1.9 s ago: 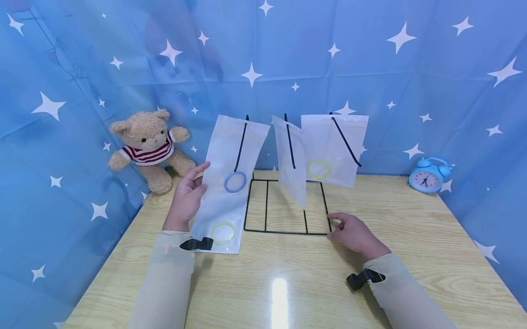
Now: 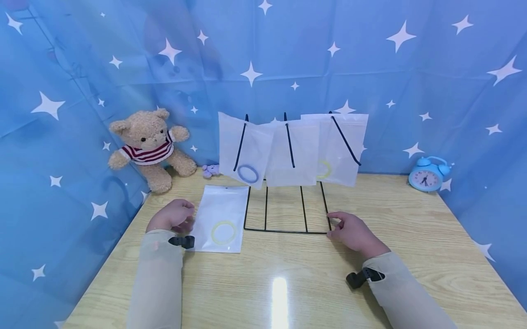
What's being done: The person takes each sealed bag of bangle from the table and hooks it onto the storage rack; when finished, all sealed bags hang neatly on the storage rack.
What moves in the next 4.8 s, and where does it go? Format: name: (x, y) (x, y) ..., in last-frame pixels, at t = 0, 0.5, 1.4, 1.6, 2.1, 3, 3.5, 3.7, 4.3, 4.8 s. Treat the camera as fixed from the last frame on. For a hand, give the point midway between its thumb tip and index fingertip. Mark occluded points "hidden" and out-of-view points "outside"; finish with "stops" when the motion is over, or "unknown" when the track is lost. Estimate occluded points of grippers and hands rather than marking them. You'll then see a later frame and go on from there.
sealed bag with yellow bangle: (220, 218) (220, 218) (221, 215) (221, 215) (221, 215) (216, 209) (214, 198) (209, 189) (199, 171) (183, 162)
left hand: (199, 211) (204, 211) (203, 216) (207, 217) (208, 219) (203, 211) (199, 193) (196, 188) (182, 178) (164, 176)

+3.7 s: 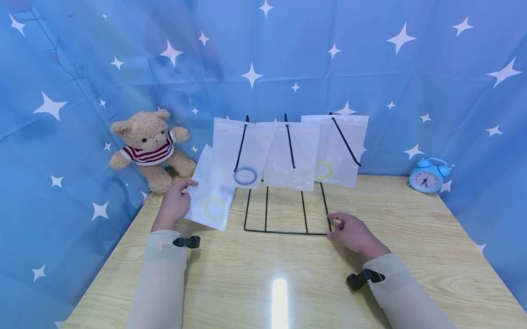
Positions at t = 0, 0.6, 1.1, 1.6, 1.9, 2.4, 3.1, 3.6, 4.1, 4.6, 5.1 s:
sealed bag with yellow bangle: (210, 189) (200, 171) (183, 163) (167, 161) (176, 163) (198, 176) (215, 185) (224, 187) (227, 186) (234, 170) (236, 164)
left hand: (196, 188) (182, 178) (164, 177) (151, 176) (160, 176) (181, 177) (197, 178) (201, 178) (205, 177) (209, 176) (214, 174)

